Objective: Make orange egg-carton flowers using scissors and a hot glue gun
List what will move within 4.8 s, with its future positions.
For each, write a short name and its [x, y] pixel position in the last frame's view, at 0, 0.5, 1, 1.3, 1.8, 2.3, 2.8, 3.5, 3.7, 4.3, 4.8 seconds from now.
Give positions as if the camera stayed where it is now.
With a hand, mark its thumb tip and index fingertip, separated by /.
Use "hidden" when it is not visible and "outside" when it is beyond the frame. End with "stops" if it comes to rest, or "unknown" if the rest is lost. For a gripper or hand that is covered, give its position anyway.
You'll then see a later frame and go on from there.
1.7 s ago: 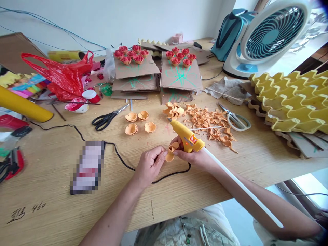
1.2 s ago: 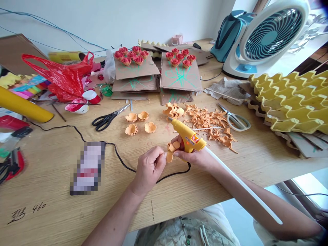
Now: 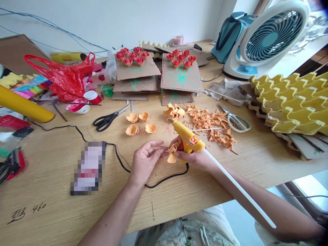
yellow hot glue gun: [189, 139] [191, 136] [185, 139] [190, 136] [189, 137] [187, 139] [189, 136] [188, 137] [189, 136] [194, 134] [185, 141]
torn orange petal piece: [172, 154] [173, 151] [170, 151] [165, 147] [165, 145] [167, 146] [167, 147] [168, 146] [166, 145] [165, 147] [167, 149]
left hand: [166, 148]/[163, 144] [165, 149]/[166, 143] [170, 154]/[168, 148] [168, 152]/[163, 146] [166, 148]/[166, 141] [167, 148]/[167, 144] [166, 148]/[168, 148] [166, 148]/[168, 150] [166, 148]/[167, 147] [171, 151]/[167, 145] [175, 154]/[172, 148]
right hand: [173, 155]/[175, 150] [175, 150]/[180, 145] [170, 153]/[174, 151] [173, 148]/[176, 146] [170, 150]/[175, 147] [170, 151]/[173, 145] [172, 145]/[177, 147] [172, 148]/[176, 149] [172, 146]/[178, 147] [177, 143]/[177, 140] [172, 153]/[174, 148]

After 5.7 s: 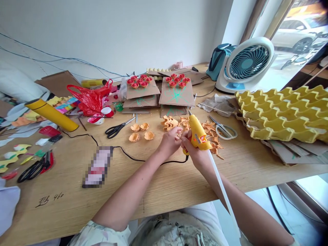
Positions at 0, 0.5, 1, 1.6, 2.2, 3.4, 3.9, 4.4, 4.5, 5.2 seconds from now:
yellow hot glue gun: [198, 134] [196, 136] [195, 136] [188, 137] [182, 139] [181, 140] [179, 140] stops
torn orange petal piece: [170, 145] [177, 143] stops
orange egg-carton flower cup: [134, 137] [134, 137] [134, 137] [134, 137] [134, 138] [134, 137] [148, 141] [166, 151] [167, 151] [160, 146]
orange egg-carton flower cup: [149, 135] [149, 135] [151, 136] [159, 134] stops
left hand: [181, 138]/[184, 133] [171, 150]/[173, 153] [152, 139]/[151, 130] [146, 131]/[146, 127] [138, 139]/[137, 132] [134, 135]/[136, 134] [146, 139]/[148, 139] [167, 159]/[166, 144] [167, 161]/[167, 143] [165, 153]/[161, 142]
right hand: [180, 138]/[189, 142] [179, 140]/[187, 142] [179, 140]/[186, 144] [175, 143]/[183, 145] [171, 146]/[176, 147] [170, 146]/[175, 147] [169, 147]/[172, 149] stops

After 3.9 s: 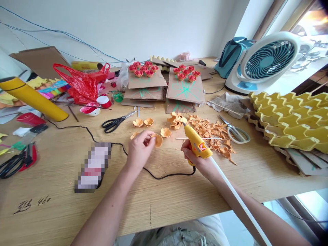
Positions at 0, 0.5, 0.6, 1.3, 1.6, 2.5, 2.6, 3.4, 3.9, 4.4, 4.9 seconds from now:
yellow hot glue gun: [197, 143] [191, 142] [191, 142] [195, 145] [195, 146] [192, 138] [187, 139] [157, 143] stops
orange egg-carton flower cup: [157, 140] [179, 154] [179, 153] [171, 146] [170, 145] [182, 186] [184, 184] [163, 186] [165, 179] [162, 173] [168, 142]
thin wooden stick: [182, 139] [182, 139] [182, 139] [182, 139] [182, 139] [182, 139] [182, 139] [182, 139] [182, 139] [189, 138] [198, 140]
left hand: [153, 138]/[155, 137] [178, 162]/[178, 145] [177, 164]/[179, 144] [175, 155]/[171, 142] [174, 154]/[170, 141] [187, 194]/[191, 173] [188, 192]/[191, 172] [167, 188]/[170, 174] [162, 180]/[163, 171] [160, 176]/[159, 164] [171, 149]/[166, 138]
right hand: [182, 149]/[185, 152] [179, 148]/[182, 149] [180, 148]/[183, 149] [180, 149]/[181, 150] [179, 150]/[181, 151] [188, 140]/[181, 150] [183, 141]/[174, 151] [172, 175]/[164, 173] [220, 150]/[216, 150] [192, 136]/[190, 139] [181, 141]/[185, 144]

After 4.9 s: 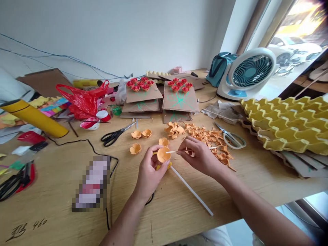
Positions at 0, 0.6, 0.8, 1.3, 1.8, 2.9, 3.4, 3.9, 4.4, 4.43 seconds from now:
orange egg-carton flower cup: [163, 154] [171, 160] [171, 161] [170, 163] [169, 165] stops
thin wooden stick: [193, 150] [198, 154] [199, 155] [199, 156] [201, 157] [204, 156] [203, 155] [201, 155] stops
left hand: [168, 160]/[163, 149] [173, 165]/[172, 152] [174, 165]/[173, 154] [167, 162]/[173, 155] [170, 161]/[171, 161] stops
right hand: [177, 151]/[182, 154] [176, 158]/[173, 155] [176, 158]/[173, 158] [176, 159]/[172, 160] [176, 159]/[174, 164] [176, 160]/[176, 164] [176, 160]/[175, 162] stops

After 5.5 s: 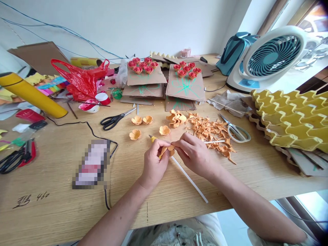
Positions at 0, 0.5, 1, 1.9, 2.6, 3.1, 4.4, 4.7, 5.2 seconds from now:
orange egg-carton flower cup: [167, 151] [164, 144] [168, 146] [166, 150] [166, 150] [167, 149] stops
thin wooden stick: [199, 143] [193, 148] [197, 148] [198, 146] [200, 145] [200, 144] [196, 144] [195, 148] [201, 148]
left hand: [167, 150]/[170, 147] [165, 144]/[170, 137] [171, 147]/[172, 139] [169, 146]/[169, 146] [170, 146]/[170, 146] [170, 146]/[170, 146] [169, 145]/[170, 140] [169, 147]/[171, 137] [169, 148]/[171, 139]

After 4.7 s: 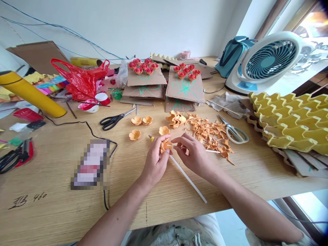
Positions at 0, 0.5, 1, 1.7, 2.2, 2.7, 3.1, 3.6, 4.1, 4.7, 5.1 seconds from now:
thin wooden stick: [195, 148] [200, 149] [201, 149] [201, 146] [201, 146] [201, 146] [200, 146] [200, 145] [201, 146] [203, 149] [202, 149]
left hand: [169, 148]/[171, 137] [169, 149]/[171, 140] [168, 149]/[170, 148] [170, 147]/[171, 148] [170, 146]/[171, 147] [170, 146]/[170, 148] [169, 146]/[169, 147] [169, 147]/[168, 147] [167, 144]/[169, 137] [172, 149]/[173, 144] [171, 149]/[172, 147]

